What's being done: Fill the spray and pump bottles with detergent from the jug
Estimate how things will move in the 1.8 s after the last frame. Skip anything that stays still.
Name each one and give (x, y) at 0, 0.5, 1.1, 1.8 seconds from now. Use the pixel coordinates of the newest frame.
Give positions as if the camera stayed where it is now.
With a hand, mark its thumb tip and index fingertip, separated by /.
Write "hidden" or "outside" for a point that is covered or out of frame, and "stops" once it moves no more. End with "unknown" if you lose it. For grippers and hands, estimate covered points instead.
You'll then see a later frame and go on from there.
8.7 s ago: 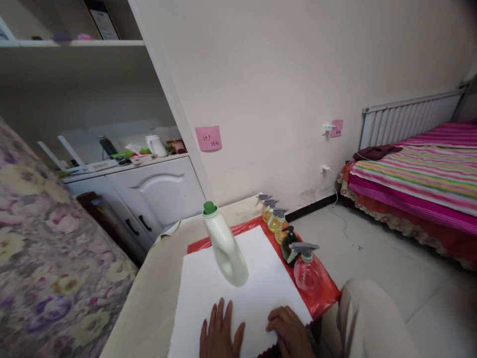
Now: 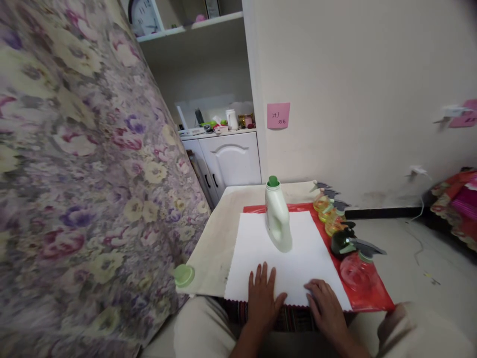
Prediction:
left hand: (282, 293)/(276, 269) (284, 293)/(276, 270) (285, 294)/(276, 271) (264, 273)/(258, 257)

